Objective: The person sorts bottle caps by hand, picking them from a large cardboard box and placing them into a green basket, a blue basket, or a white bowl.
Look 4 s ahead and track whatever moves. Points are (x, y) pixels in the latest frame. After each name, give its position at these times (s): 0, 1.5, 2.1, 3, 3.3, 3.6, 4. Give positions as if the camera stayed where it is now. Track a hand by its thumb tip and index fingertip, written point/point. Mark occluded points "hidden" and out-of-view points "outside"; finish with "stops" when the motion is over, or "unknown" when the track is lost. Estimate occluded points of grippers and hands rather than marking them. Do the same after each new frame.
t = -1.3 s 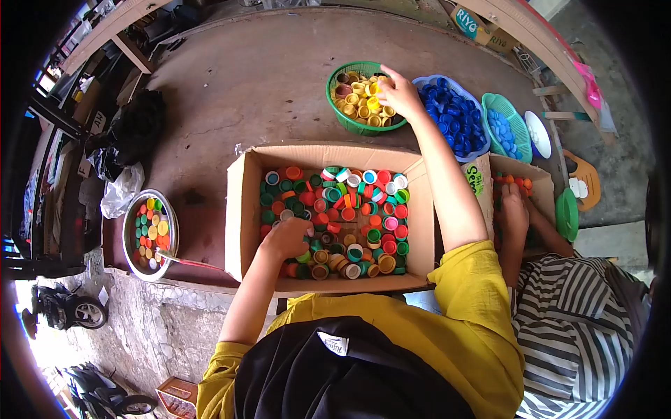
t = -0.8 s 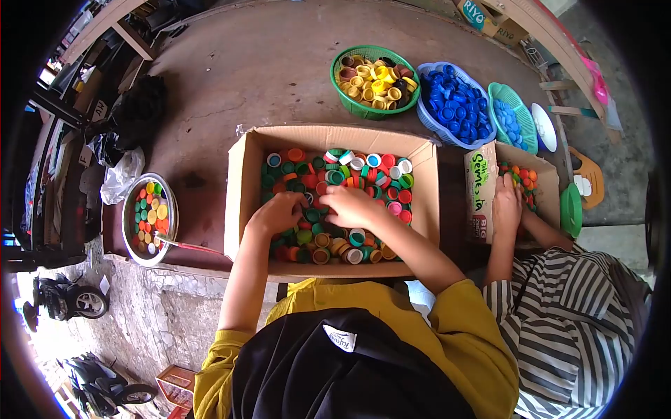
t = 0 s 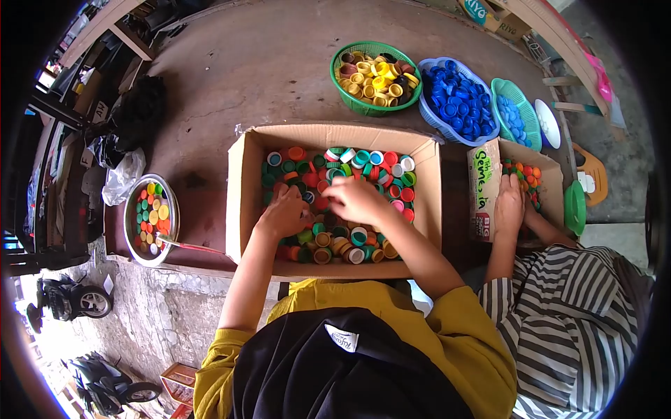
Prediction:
left hand: (304, 220)/(306, 216) (281, 179)/(286, 163) (295, 198)/(293, 182) (291, 202)/(289, 184) stops
right hand: (333, 206)/(331, 200) (367, 80)/(371, 61) (345, 188)/(344, 174) (308, 160)/(307, 156) (307, 159)/(308, 159) (303, 161)/(307, 161) (295, 155)/(295, 149)

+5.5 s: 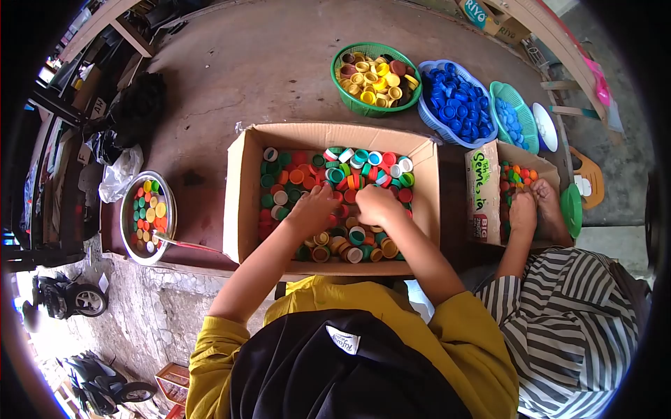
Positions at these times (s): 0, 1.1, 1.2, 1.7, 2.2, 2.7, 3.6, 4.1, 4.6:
left hand: (329, 214)/(335, 203) (318, 220)/(318, 211) (315, 221)/(318, 212) (314, 218)/(320, 210) (333, 204)/(331, 193) (326, 224)/(338, 214) (320, 203)/(318, 183) (322, 216)/(329, 199) (314, 185)/(317, 172)
right hand: (364, 218)/(364, 208) (369, 93)/(377, 82) (366, 80)/(374, 70) (365, 150)/(368, 136) (331, 196)/(331, 187) (379, 80)/(385, 66) (357, 77)/(368, 60) (383, 91)/(383, 76) (353, 221)/(348, 217)

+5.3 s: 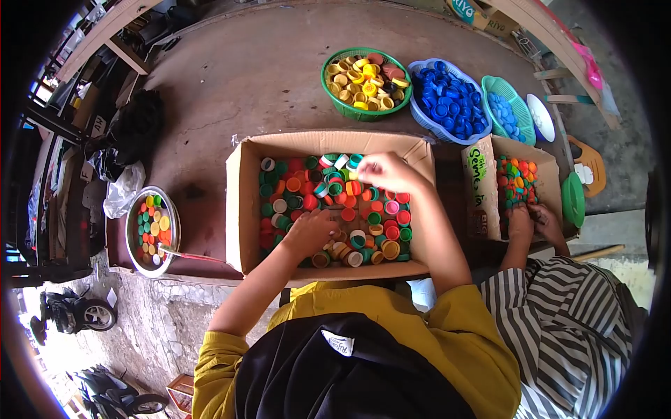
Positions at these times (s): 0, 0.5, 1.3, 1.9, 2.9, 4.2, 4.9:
left hand: (329, 238)/(331, 231) (311, 196)/(306, 185) (337, 234)/(342, 227) (338, 238)/(343, 227) (329, 195)/(326, 187) (316, 196)/(314, 179) (353, 248)/(355, 236)
right hand: (359, 177)/(359, 176) (375, 83)/(382, 69) (372, 79)/(377, 78) (368, 145)/(372, 129) (334, 203)/(330, 184) (383, 233)/(383, 225) (375, 103)/(378, 101)

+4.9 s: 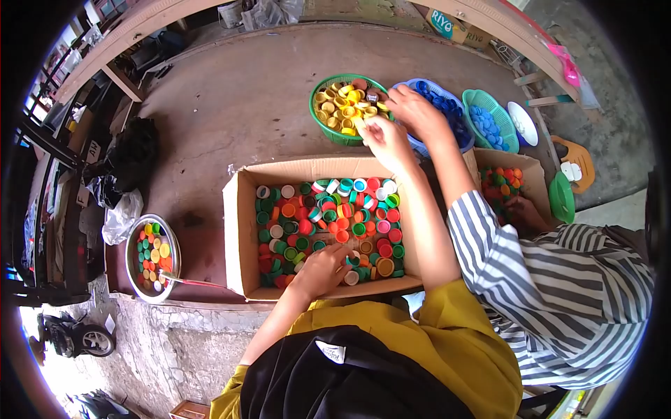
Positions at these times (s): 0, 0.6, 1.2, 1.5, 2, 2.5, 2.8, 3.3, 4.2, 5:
tan bottle cap: hidden (366, 246) (362, 234) (369, 120) hidden hidden hidden hidden hidden hidden
tan bottle cap: hidden hidden hidden hidden (334, 250) (359, 162) (362, 112) hidden hidden hidden
wide yellow bottle cap: hidden hidden hidden hidden hidden hidden hidden (334, 227) (314, 217) (356, 103)
left hand: (349, 267)/(350, 256) (351, 276)/(346, 260) (335, 281)/(339, 258) (333, 277)/(340, 261) (343, 261)/(330, 225) (332, 263)/(332, 249) (336, 273)/(335, 255) (339, 239)/(326, 217) (324, 225)/(306, 207) (217, 234)/(203, 224)
right hand: (361, 129)/(364, 127) (368, 215)/(369, 215) (369, 234)/(373, 232) (370, 122)/(377, 121) (351, 249)/(349, 235) (358, 168)/(356, 160) (355, 114)/(359, 104) (335, 229)/(328, 215) (333, 208)/(333, 208) (359, 95)/(365, 90)

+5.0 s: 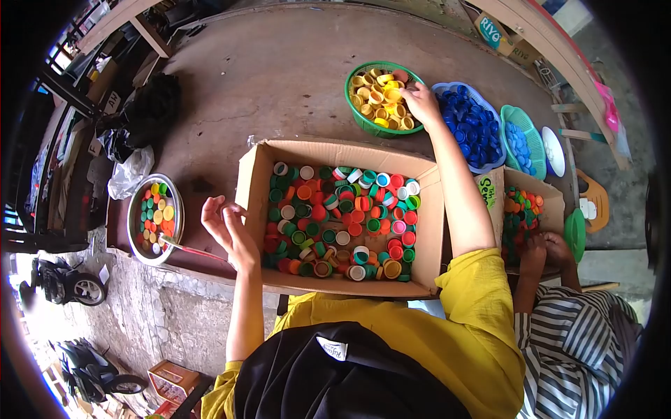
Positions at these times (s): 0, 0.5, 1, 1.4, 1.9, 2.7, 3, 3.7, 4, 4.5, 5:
large gold bottle cap: (392, 269) (392, 269) (390, 270) (373, 239) (392, 147) hidden hidden hidden hidden hidden hidden
gold bottle cap: hidden hidden hidden hidden hidden hidden hidden (392, 244) (383, 238) (388, 198) (408, 75)
left hand: (226, 208)/(212, 196) (243, 207)/(224, 194) (354, 244)/(357, 227) (365, 254)/(372, 229) (383, 158)/(388, 132) (372, 221)/(374, 196) (362, 236)/(369, 219) (366, 243)/(371, 227) (352, 254)/(356, 242) (355, 260)/(360, 249) (354, 257)/(359, 247)
right hand: (400, 86)/(407, 83) (379, 132)/(380, 116) (395, 256)/(389, 255) (376, 238)/(377, 229) (389, 257)/(396, 246) (387, 270)/(390, 260) (382, 274)/(385, 262) (385, 250)/(391, 235) (376, 245)/(381, 229) (386, 209)/(387, 190) (405, 82)/(411, 64)

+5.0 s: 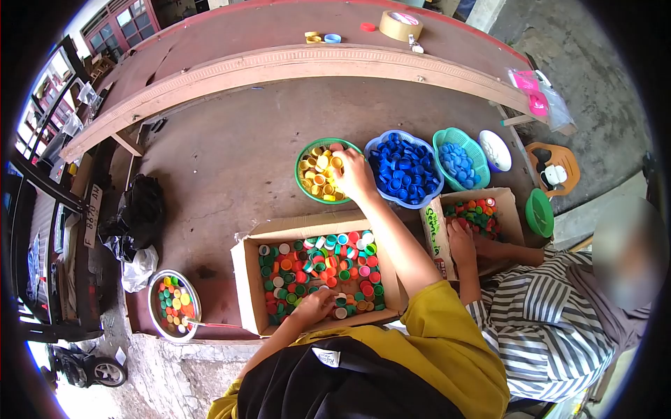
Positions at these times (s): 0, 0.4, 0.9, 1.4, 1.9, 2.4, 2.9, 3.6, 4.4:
gold bottle cap: hidden hidden hidden (352, 267) (333, 216) hidden hidden hidden hidden
left hand: (333, 303)/(335, 295) (331, 302)/(333, 294) (331, 302)/(334, 294) (341, 277)/(341, 264) (337, 226)/(330, 214) (320, 221)/(297, 193) (309, 303)/(304, 282) (322, 308)/(322, 292) (330, 307)/(330, 291)
right hand: (335, 169)/(336, 153) (354, 272)/(354, 270) (363, 306)/(368, 301) (355, 270)/(358, 264) (361, 280)/(362, 265) (373, 299)/(370, 288) (369, 305)/(371, 301) (370, 306)/(365, 302) (366, 304)/(364, 304)

